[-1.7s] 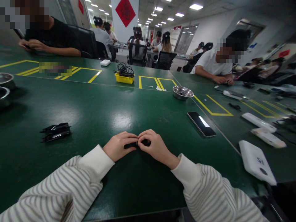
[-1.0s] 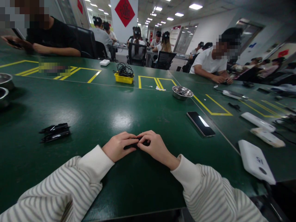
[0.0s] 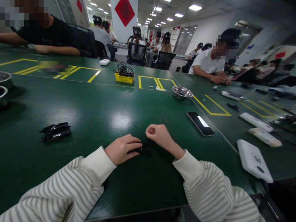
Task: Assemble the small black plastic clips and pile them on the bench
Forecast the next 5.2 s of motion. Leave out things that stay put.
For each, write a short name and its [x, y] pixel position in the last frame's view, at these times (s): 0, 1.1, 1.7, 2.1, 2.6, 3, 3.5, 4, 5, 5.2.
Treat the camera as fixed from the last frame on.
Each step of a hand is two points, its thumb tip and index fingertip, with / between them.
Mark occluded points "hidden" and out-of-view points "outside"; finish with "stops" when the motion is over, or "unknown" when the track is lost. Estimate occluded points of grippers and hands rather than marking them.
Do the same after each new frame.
small black plastic clip: [141, 149] [139, 142] [139, 142] [139, 141] [140, 141] [151, 137] [178, 130] [183, 125] [188, 123] [188, 123]
small black plastic clip: [57, 135] [57, 135] [57, 135] [57, 135] [57, 135] [57, 135] [57, 135] [57, 135] [67, 134] [101, 132]
left hand: [138, 151]/[143, 146] [136, 147]/[140, 141] [135, 146]/[139, 140] [135, 145]/[139, 139] [136, 144]/[139, 139] [148, 140]/[151, 135] [176, 133]/[178, 129] [179, 131]/[182, 124] [77, 142]/[81, 131] [112, 143]/[110, 125]
right hand: [147, 133]/[146, 134] [143, 143]/[142, 145] [142, 147]/[140, 143] [143, 145]/[140, 142] [144, 145]/[140, 141] [155, 141]/[151, 138] [180, 132]/[178, 133] [185, 126]/[183, 127] [160, 126]/[158, 122] [144, 130]/[142, 127]

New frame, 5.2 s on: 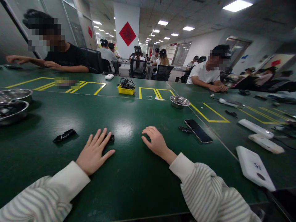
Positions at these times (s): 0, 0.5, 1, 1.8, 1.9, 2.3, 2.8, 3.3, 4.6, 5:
small black plastic clip: [105, 139] [140, 140] [143, 137] [135, 150] [136, 151] [136, 150] [136, 150] [136, 150] [138, 151] [138, 151]
left hand: [114, 150]/[112, 133] [134, 143]/[140, 132] [140, 139]/[144, 130] [134, 153]/[136, 146] [134, 154]/[138, 146] [136, 158]/[139, 148] [137, 158]/[139, 149] [136, 156]/[140, 146] stops
right hand: [143, 137]/[142, 134] [143, 143]/[142, 134] [142, 143]/[140, 134] [155, 151]/[155, 152] [157, 152]/[156, 152] [140, 149]/[139, 150] [139, 152]/[139, 153] [139, 153]/[138, 153] [153, 137]/[151, 136] [154, 140]/[154, 142]

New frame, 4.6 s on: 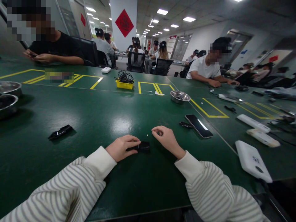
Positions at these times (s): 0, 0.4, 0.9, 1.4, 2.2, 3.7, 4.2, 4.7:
right hand: [154, 133]/[152, 132] [155, 135]/[155, 137] [147, 142]/[146, 143] [143, 145]/[142, 147] [144, 146]/[142, 148] [145, 142]/[144, 143] [147, 136]/[147, 135] [148, 135]/[147, 136]

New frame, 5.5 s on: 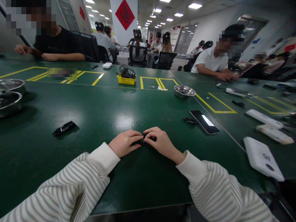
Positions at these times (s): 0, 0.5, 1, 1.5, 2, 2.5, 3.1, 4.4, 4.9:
small black plastic clip: [142, 139] [143, 141] [148, 137] [180, 134] [191, 130] [190, 128] [191, 126] stops
small black plastic clip: [64, 128] [64, 128] [64, 128] [64, 128] [64, 128] [64, 128] [143, 132] [137, 128] [136, 129]
left hand: [140, 145]/[143, 138] [140, 144]/[144, 138] [144, 141]/[148, 135] [176, 137]/[180, 133] [171, 138]/[175, 125] [75, 127]/[71, 116] [139, 136]/[143, 125] [135, 129]/[135, 123] [135, 133]/[137, 124]
right hand: [146, 140]/[146, 142] [147, 145]/[144, 140] [152, 141]/[149, 138] [183, 138]/[180, 134] [191, 132]/[192, 128] [184, 129]/[184, 125] [141, 136]/[140, 124] [150, 130]/[147, 128] [159, 136]/[158, 135]

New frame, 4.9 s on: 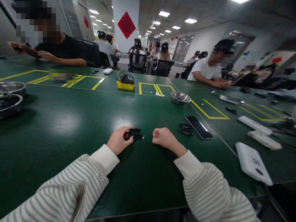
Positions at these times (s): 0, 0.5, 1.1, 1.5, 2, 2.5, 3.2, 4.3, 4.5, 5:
small black plastic clip: [132, 133] [137, 144] [138, 144] [139, 145] [142, 150] [144, 156] [141, 145] [142, 146] [142, 146] [139, 142]
left hand: [132, 137]/[134, 128] [136, 150]/[141, 143] [137, 149]/[141, 143] [138, 149]/[143, 143] [140, 154]/[145, 149] [142, 159]/[147, 154] [138, 150]/[143, 144] [139, 150]/[143, 146] [139, 151]/[143, 146] [136, 146]/[140, 141]
right hand: [156, 140]/[154, 139] [143, 144]/[142, 145] [141, 145]/[139, 146] [141, 145]/[140, 146] [148, 136]/[147, 138] [146, 139]/[146, 140] [144, 146]/[143, 146] [142, 135]/[142, 135] [143, 137]/[142, 138] [150, 133]/[151, 135]

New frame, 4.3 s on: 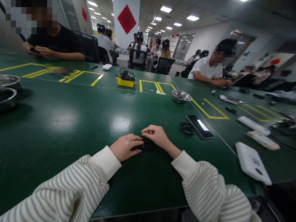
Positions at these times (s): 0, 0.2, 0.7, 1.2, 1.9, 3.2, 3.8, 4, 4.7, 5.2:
small black plastic clip: [186, 125] [186, 125] [186, 125] [186, 125] [186, 125] [186, 125] [186, 125] [186, 125] [141, 130] [136, 133]
small black plastic clip: [143, 145] [143, 145] [139, 141] [141, 140] [141, 140] [190, 140] [196, 135] [191, 135] stops
left hand: [140, 149]/[144, 144] [140, 149]/[144, 144] [137, 145]/[141, 139] [138, 146]/[141, 140] [138, 146]/[140, 140] [184, 142]/[188, 139] [165, 153]/[173, 147] [153, 151]/[160, 145] [134, 141]/[138, 129] [133, 135]/[134, 129]
right hand: [143, 134]/[142, 133] [144, 135]/[143, 136] [152, 132]/[152, 134] [144, 141]/[143, 142] [144, 143]/[143, 142] [189, 144]/[189, 142] [195, 134]/[196, 133] [191, 126]/[188, 125] [146, 137]/[142, 129] [144, 139]/[143, 129]

